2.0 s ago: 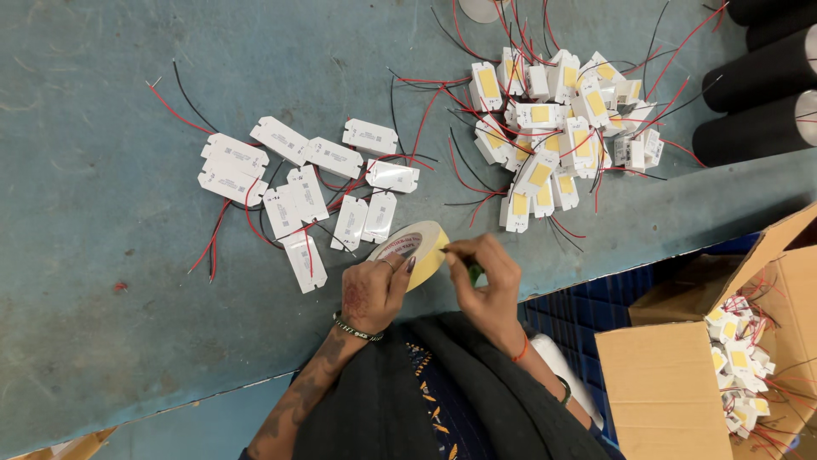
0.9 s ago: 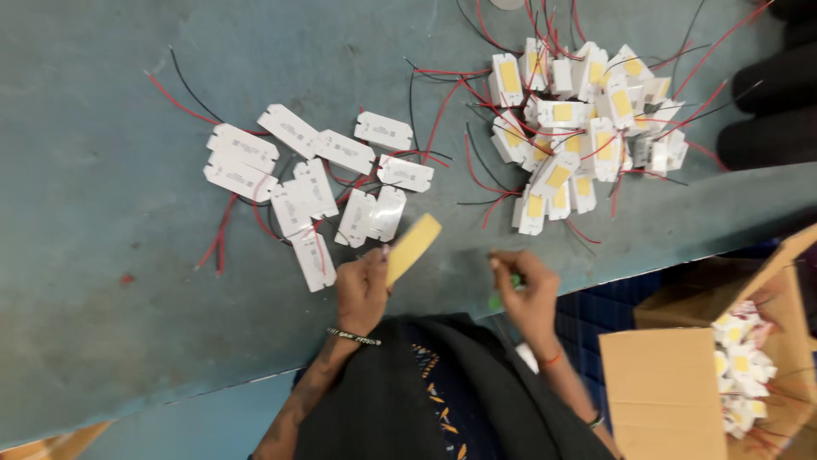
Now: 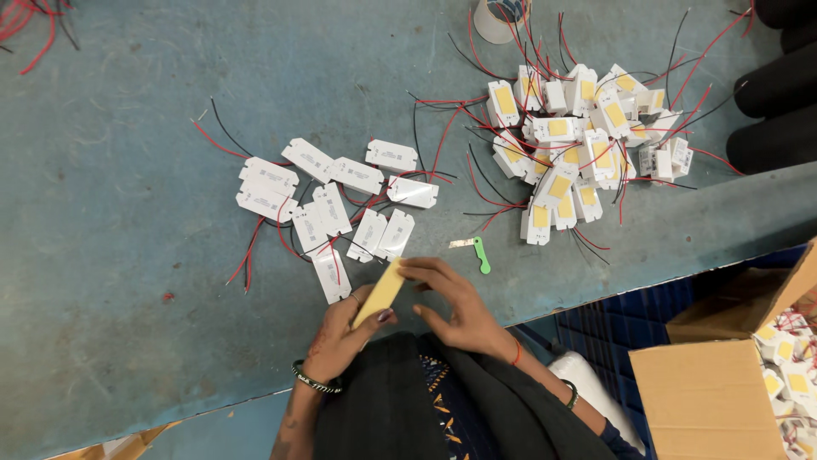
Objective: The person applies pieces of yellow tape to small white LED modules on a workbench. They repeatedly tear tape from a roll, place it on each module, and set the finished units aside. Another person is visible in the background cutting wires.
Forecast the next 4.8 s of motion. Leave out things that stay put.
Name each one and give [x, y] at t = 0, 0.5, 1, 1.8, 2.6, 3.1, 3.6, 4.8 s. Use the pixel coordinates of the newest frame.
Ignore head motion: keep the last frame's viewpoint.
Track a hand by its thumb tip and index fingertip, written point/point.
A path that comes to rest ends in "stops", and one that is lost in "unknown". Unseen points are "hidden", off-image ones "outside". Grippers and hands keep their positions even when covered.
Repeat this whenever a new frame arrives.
yellow tape roll: [379, 294] [387, 298] [388, 282] [376, 301] [347, 318] [333, 317] [339, 314] [356, 295]
left hand: [387, 320]/[384, 295] [398, 349]/[386, 302] [386, 337]/[390, 298] [405, 344]/[390, 308] [365, 340]/[356, 315] [347, 334]/[334, 308] [348, 330]/[338, 301] [401, 324]/[373, 300]
right hand: [416, 308]/[406, 264] [414, 322]/[410, 261] [412, 316]/[415, 251] [423, 289]/[423, 285] [450, 235]/[455, 228] [397, 227]/[405, 216] [394, 230]/[401, 192] [407, 299]/[408, 289]

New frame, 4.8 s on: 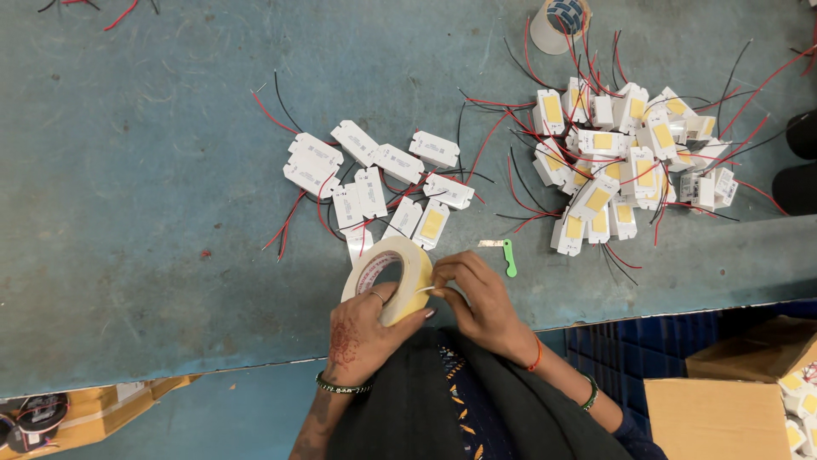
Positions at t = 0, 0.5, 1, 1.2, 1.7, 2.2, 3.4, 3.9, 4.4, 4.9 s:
yellow tape roll: [388, 281] [317, 296] [313, 295] [323, 293] [358, 281] [368, 277] [267, 315] [260, 317] [277, 312] [323, 284]
left hand: [428, 316]/[403, 289] [351, 311]/[328, 290] [341, 306]/[320, 291] [334, 309]/[327, 296] [382, 323]/[357, 270] [404, 326]/[379, 270] [292, 321]/[269, 308] [284, 319]/[262, 308] [301, 319]/[281, 305] [340, 313]/[320, 277]
right hand: [437, 291]/[440, 281] [423, 220]/[434, 212] [402, 226]/[408, 213] [404, 225]/[415, 188] [413, 240]/[410, 224] [408, 304]/[416, 289] [351, 258]/[325, 236] [361, 254]/[331, 238] [358, 271]/[319, 224] [353, 239]/[333, 212]

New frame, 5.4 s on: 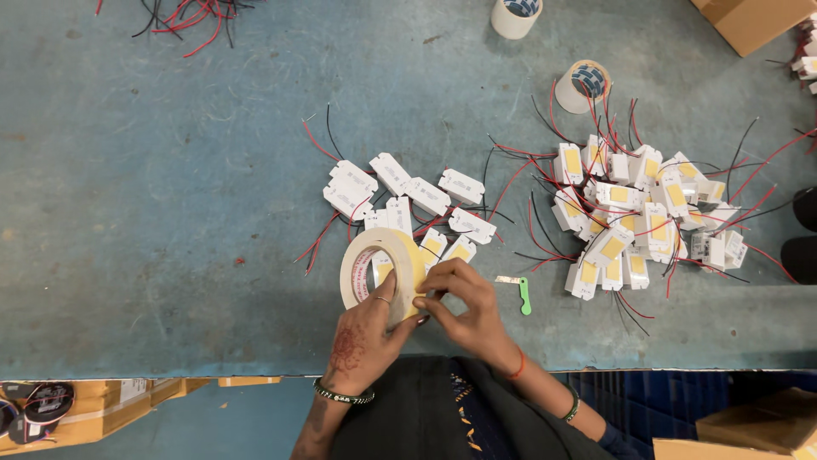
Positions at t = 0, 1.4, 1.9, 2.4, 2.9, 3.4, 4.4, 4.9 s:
yellow tape roll: [382, 275] [383, 283] [386, 286] [410, 273] [414, 265] [419, 273] [359, 266] [368, 264]
left hand: [419, 318]/[392, 267] [398, 301]/[382, 281] [400, 302]/[382, 281] [415, 321]/[412, 277] [438, 318]/[425, 268] [434, 315]/[422, 276] [381, 292]/[367, 264] [382, 293]/[372, 263]
right hand: [418, 301]/[421, 288] [525, 228]/[544, 212] [479, 219]/[499, 208] [470, 220]/[504, 205] [463, 283]/[461, 265] [463, 285]/[468, 278] [469, 179]/[479, 180] [460, 183]/[494, 169]

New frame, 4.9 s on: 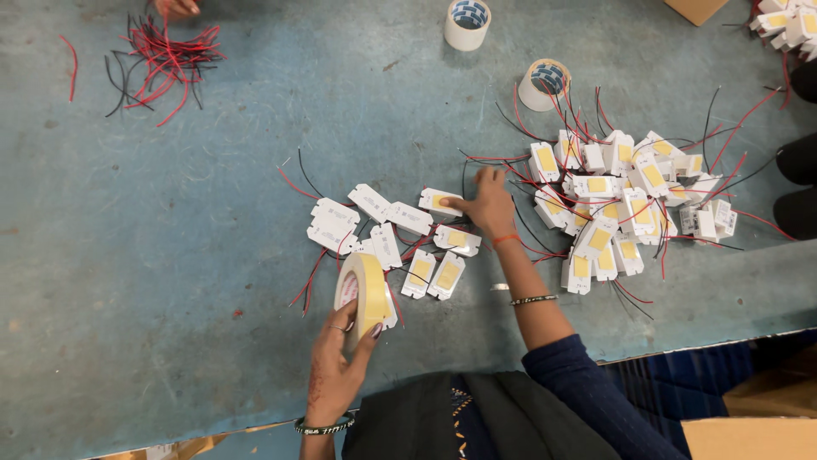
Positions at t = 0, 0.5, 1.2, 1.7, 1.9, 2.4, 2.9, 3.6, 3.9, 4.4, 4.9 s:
yellow tape roll: [361, 299] [386, 293] [364, 291] [375, 291] [376, 292] [376, 288] [398, 306] [312, 311] [315, 312] [336, 307] [357, 317]
left hand: [378, 326]/[365, 297] [422, 338]/[386, 283] [421, 333]/[374, 277] [428, 337]/[383, 282] [430, 336]/[384, 284] [430, 333]/[387, 283] [443, 350]/[414, 303] [349, 324]/[316, 301] [350, 325]/[320, 303] [344, 334]/[335, 303] [393, 355]/[356, 306]
right hand: [446, 202]/[478, 183] [420, 308]/[410, 287] [416, 326]/[418, 308] [426, 322]/[423, 319] [427, 323]/[425, 319] [438, 326]/[423, 320] [448, 319]/[448, 326] [423, 205]/[431, 206] [421, 210]/[430, 209] [407, 215]/[436, 199] [421, 228]/[416, 199]

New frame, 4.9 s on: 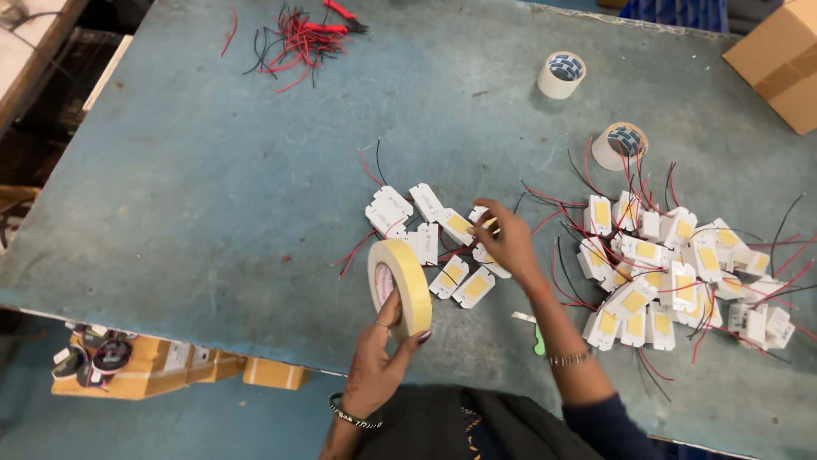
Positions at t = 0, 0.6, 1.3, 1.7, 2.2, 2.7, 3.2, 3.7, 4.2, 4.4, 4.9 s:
yellow tape roll: [400, 289] [400, 309] [318, 269] [299, 254] [290, 255] [308, 272] [353, 266] [364, 263] [373, 261] [360, 266] [350, 275]
white LED module: [475, 287] [475, 287] [475, 287] [475, 287] [475, 287] [475, 287] [497, 295] [515, 300] [539, 303] hidden hidden
white LED module: [449, 277] [449, 277] [449, 277] [449, 277] [449, 277] [449, 277] [501, 273] [502, 288] [524, 288] hidden hidden
white LED module: [490, 259] [490, 259] [490, 259] [490, 259] [490, 259] [490, 259] [545, 249] [524, 249] [544, 242] [683, 230] hidden
left hand: [423, 332]/[401, 279] [430, 355]/[407, 297] [356, 328]/[348, 267] [320, 304]/[321, 275] [315, 289]/[322, 266] [320, 296]/[324, 284] [366, 295]/[360, 271] unknown
right hand: [473, 234]/[475, 207] [440, 336]/[443, 318] [367, 295]/[367, 287] [356, 271]/[354, 265] [357, 255]/[357, 254] [351, 274]/[370, 249] [491, 268]/[543, 235] [500, 267]/[524, 235] [529, 261]/[552, 234] [652, 240]/[692, 217] [471, 247]/[473, 211]

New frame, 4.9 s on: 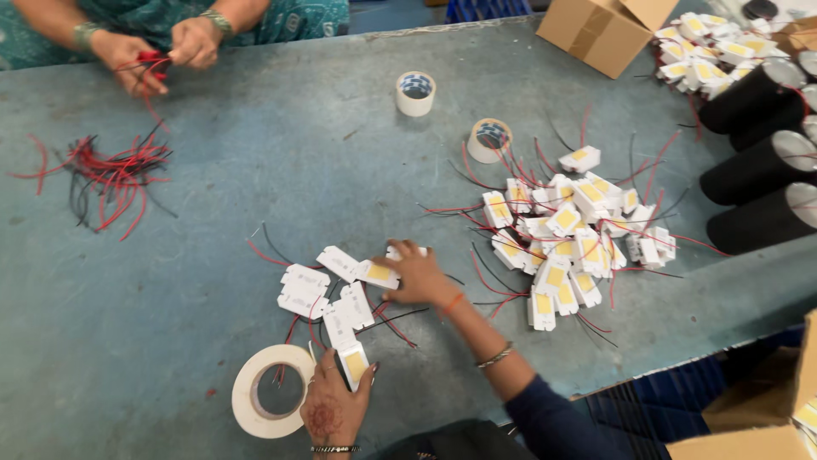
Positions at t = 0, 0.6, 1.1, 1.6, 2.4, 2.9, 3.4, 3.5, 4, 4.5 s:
yellow tape roll: [274, 391] [274, 391] [274, 391] [288, 369] [255, 406] [290, 406] [333, 436] [343, 434] [349, 443] [350, 430]
green folding cutter: [495, 332] [495, 332] [495, 332] [495, 332] [495, 332] [495, 332] [481, 349] [496, 353] [500, 363] [403, 424]
white LED module: [354, 365] [409, 369] hidden hidden hidden hidden hidden hidden hidden hidden
white LED module: [406, 254] [488, 242] [623, 197] hidden hidden hidden hidden hidden hidden hidden
white LED module: [379, 273] [463, 264] [607, 222] hidden hidden hidden hidden hidden hidden hidden
white LED module: [340, 263] [340, 263] [340, 263] [340, 263] [351, 290] [364, 305] stops
white LED module: [306, 280] [306, 280] [306, 280] [306, 280] [301, 305] [316, 316] stops
white LED module: [301, 302] [301, 302] [301, 302] [301, 302] [319, 342] [333, 357] stops
white LED module: [338, 325] [338, 325] [338, 325] [338, 325] [359, 363] stops
left hand: [372, 369]/[330, 350] [406, 348]/[371, 307] [484, 292]/[468, 250] [317, 374]/[305, 361] [291, 436]/[274, 419] [316, 454]/[303, 420] outside/[334, 449] outside/[338, 448] outside/[343, 448] [371, 452]/[357, 442]
right hand: [393, 292]/[381, 255] [479, 278]/[474, 245] [597, 220]/[610, 198] [449, 240]/[451, 222] [334, 355]/[326, 325] [315, 380]/[306, 344] [484, 349]/[485, 334] [502, 349]/[509, 335] [491, 351]/[496, 342] [389, 423]/[387, 412]

